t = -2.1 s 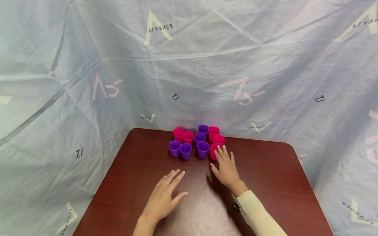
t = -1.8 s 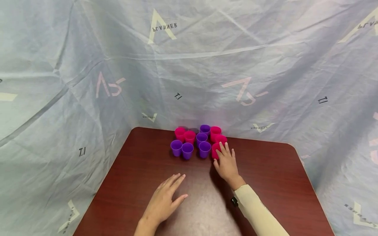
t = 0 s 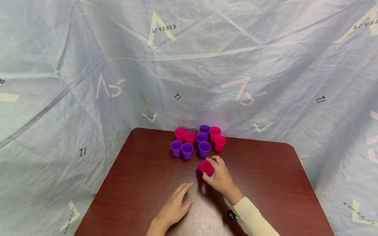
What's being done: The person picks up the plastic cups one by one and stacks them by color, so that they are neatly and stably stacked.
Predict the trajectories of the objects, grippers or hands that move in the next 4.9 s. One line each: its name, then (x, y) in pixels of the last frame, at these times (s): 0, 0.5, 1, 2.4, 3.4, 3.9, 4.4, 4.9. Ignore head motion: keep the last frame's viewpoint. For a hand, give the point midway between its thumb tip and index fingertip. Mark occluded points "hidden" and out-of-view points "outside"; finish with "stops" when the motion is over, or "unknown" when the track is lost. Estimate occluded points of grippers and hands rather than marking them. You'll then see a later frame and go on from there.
pink plastic cup: (206, 168) (199, 174) (192, 182) (185, 193) stops
left hand: (193, 192) (195, 190) (189, 188) (185, 191) stops
right hand: (206, 167) (199, 173) (191, 181) (191, 177) (210, 155) (216, 145) (216, 144) (216, 142)

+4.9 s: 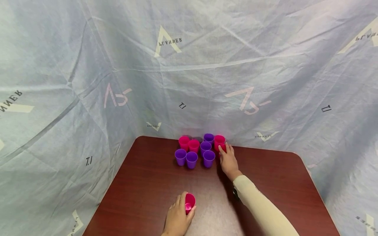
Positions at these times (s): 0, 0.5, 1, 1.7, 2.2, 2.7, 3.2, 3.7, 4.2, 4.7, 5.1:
pink plastic cup: (223, 150) (225, 154) (223, 163) (211, 172) (203, 180) (195, 189) (192, 196) (190, 199) stops
right hand: (220, 150) (226, 150) (223, 159) (213, 166) (205, 173) (197, 181) (189, 193) (183, 199) (183, 202) (185, 196) (189, 185)

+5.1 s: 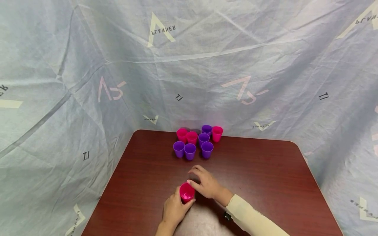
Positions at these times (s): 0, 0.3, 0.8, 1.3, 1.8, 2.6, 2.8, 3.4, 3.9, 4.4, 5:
right hand: (188, 178) (191, 170) (196, 160) (203, 151) (208, 142) (213, 135) (214, 133) (213, 133) (216, 133) stops

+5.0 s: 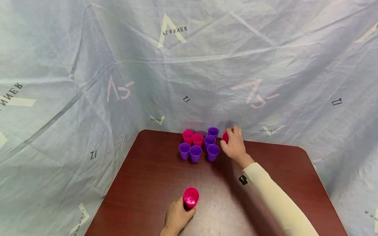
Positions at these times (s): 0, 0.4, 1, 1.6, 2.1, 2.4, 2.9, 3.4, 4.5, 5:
pink plastic cup: (226, 138) (219, 145) (203, 165) (194, 183) (192, 191) (192, 192) (191, 195) stops
left hand: (193, 204) (193, 203) (193, 203) (193, 204) (193, 204) (193, 204) (192, 205) (193, 204) (195, 196) (198, 192)
right hand: (225, 137) (219, 143) (205, 160) (195, 176) (192, 184) (191, 188) (187, 194) (186, 197) (191, 180) (193, 161)

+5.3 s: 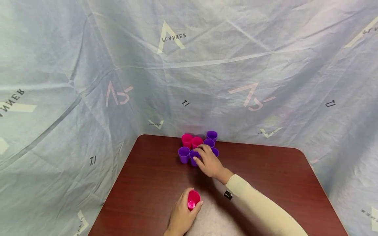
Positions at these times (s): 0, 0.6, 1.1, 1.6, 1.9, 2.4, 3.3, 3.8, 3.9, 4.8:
pink plastic cup: (197, 142) (197, 142) (194, 143) (193, 142) (194, 141) (195, 140) (196, 142) (195, 161) (194, 166) (194, 191)
right hand: (194, 154) (194, 145) (193, 142) (193, 142) (193, 142) (194, 140) (194, 137) (195, 150) (195, 154) (192, 181)

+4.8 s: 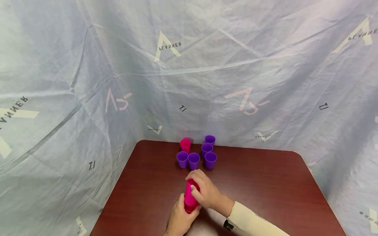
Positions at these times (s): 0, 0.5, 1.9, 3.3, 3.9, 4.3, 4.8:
pink plastic cup: (191, 193) (190, 201) stops
right hand: (189, 184) (187, 198) (184, 206) (188, 182) (186, 165) (187, 156) (187, 150)

